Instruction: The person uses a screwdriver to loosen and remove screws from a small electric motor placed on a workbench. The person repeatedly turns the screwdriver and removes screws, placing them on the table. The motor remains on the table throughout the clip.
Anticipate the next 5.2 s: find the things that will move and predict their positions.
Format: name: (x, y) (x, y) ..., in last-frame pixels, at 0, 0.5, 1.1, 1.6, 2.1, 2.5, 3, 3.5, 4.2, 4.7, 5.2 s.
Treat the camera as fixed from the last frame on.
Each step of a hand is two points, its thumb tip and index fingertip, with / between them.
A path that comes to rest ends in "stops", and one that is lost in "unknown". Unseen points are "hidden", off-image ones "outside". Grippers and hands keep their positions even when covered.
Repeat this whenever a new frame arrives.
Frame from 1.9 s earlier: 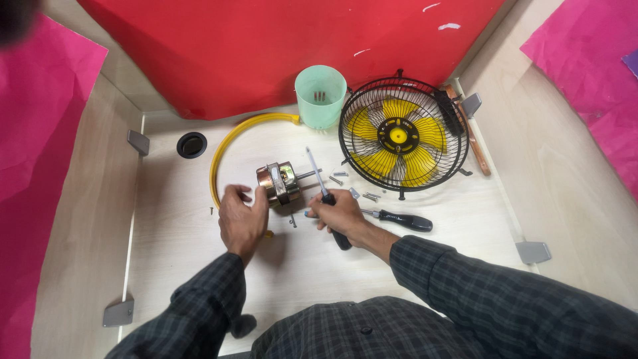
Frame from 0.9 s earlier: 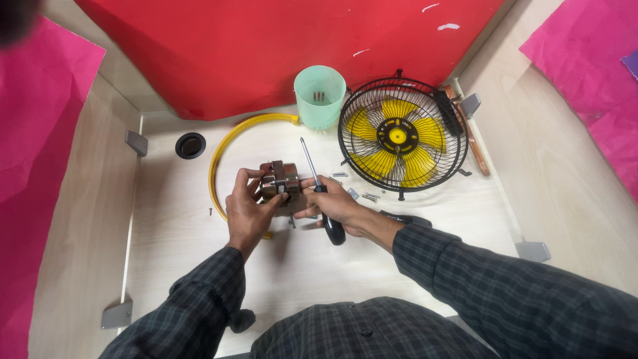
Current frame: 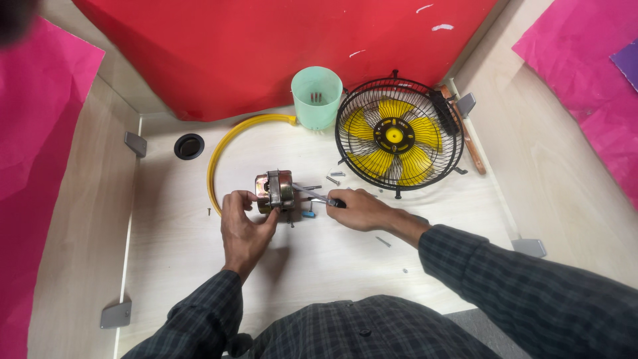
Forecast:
left hand: (275, 211)/(254, 201) (281, 212)/(263, 207) (280, 213)/(263, 206) (281, 213)/(264, 206) (280, 212)/(263, 205) (280, 210)/(260, 204) (283, 213)/(256, 190) (281, 214)/(252, 187) (282, 213)/(255, 191) (268, 205)/(263, 204) (266, 207)/(263, 205)
right hand: (331, 210)/(336, 215) (339, 213)/(335, 213) (339, 212)/(336, 214) (338, 210)/(334, 211) (339, 208)/(331, 200) (347, 210)/(329, 195) (348, 212)/(345, 201) (352, 208)/(341, 194) (351, 204)/(342, 199) (346, 210)/(342, 203) (351, 206)/(338, 191)

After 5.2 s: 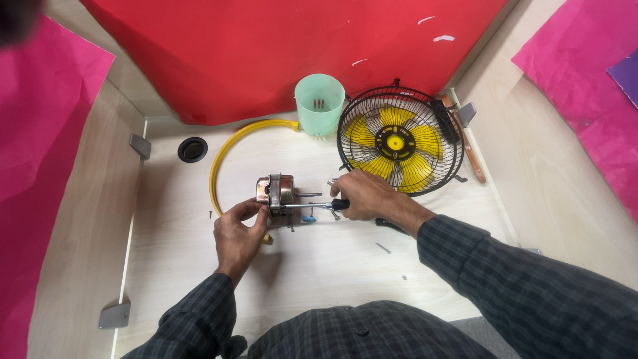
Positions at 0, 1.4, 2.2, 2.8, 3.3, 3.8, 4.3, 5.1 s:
left hand: (265, 211)/(263, 209) (265, 211)/(261, 213) (264, 210)/(260, 213) (272, 215)/(255, 196) (275, 214)/(261, 204) stops
right hand: (350, 211)/(337, 196) (344, 210)/(340, 203) (347, 208)/(335, 199) (346, 214)/(339, 204) (345, 219)/(339, 210) (346, 211)/(339, 197) stops

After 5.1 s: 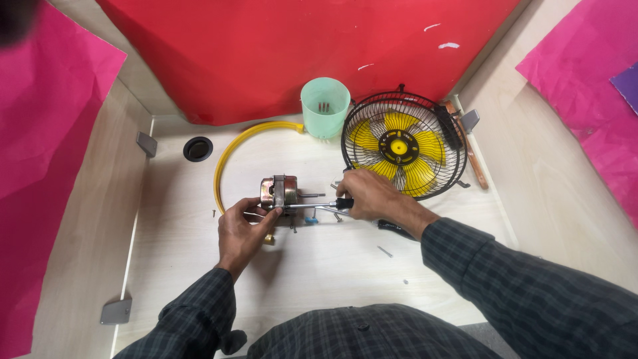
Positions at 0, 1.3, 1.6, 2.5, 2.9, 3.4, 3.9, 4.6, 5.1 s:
black-handled Phillips screwdriver: (339, 203) (305, 196) (299, 194) (300, 194) (300, 194) (300, 195) (300, 194) (338, 204) (338, 210)
right hand: (353, 208)/(343, 195) (293, 208)/(297, 208) (285, 205)/(294, 211) (287, 208)/(295, 211) (287, 207)/(297, 212) (286, 207)/(295, 211) (286, 207)/(295, 211) (346, 216)/(343, 213) (347, 222)/(341, 219)

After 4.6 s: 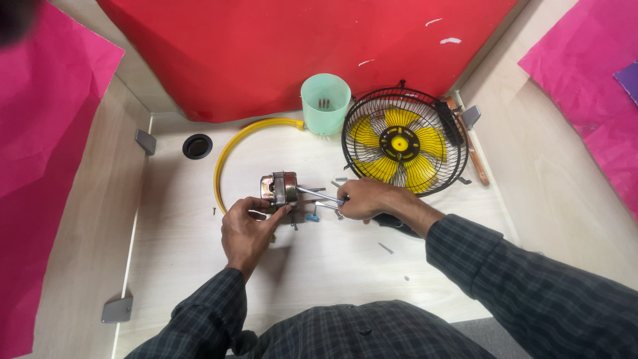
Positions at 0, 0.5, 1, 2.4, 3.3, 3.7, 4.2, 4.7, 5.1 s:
left hand: (285, 211)/(268, 207) (282, 211)/(267, 208) (282, 211)/(267, 207) (276, 213)/(258, 193) (277, 212)/(263, 199) (278, 210)/(262, 197) (278, 211)/(262, 196) (277, 210)/(262, 196) (277, 210)/(262, 203)
right hand: (348, 213)/(345, 210) (349, 219)/(343, 216) (350, 219)/(342, 216) (350, 211)/(347, 203) (355, 217)/(342, 203) (351, 201)/(345, 192) (358, 213)/(339, 204) (347, 216)/(342, 207) (349, 212)/(347, 209)

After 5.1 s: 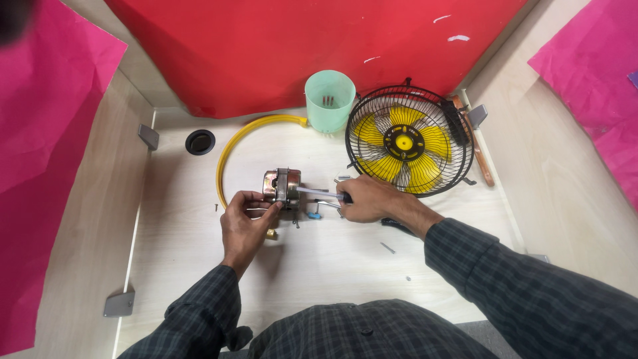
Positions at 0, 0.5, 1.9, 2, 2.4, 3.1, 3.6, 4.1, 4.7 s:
black-handled Phillips screwdriver: (342, 196) (310, 193) (308, 190) stops
right hand: (351, 210)/(348, 208) (295, 205)/(295, 206) (289, 200)/(298, 206) stops

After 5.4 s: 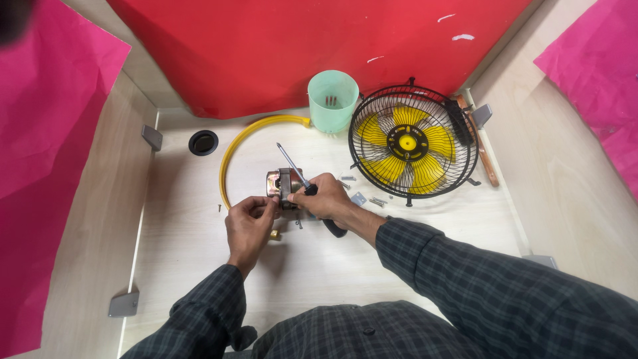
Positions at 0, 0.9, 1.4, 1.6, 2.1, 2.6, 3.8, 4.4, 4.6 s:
black-handled Phillips screwdriver: (310, 188) (309, 188) (309, 188) (308, 188) (310, 189) (331, 186) (319, 187) (323, 182) (326, 182)
left hand: (275, 202)/(274, 204) (277, 204)/(273, 204) (276, 202)/(274, 203) (274, 202)/(272, 204) (274, 213)/(267, 211) (286, 230)/(283, 223) (280, 207)/(281, 205) stops
right hand: (290, 199)/(300, 206) (290, 199)/(299, 205) (289, 198)/(300, 204) (290, 199)/(300, 205) (293, 201)/(297, 205) (314, 198)/(314, 198) (298, 196)/(304, 196) stops

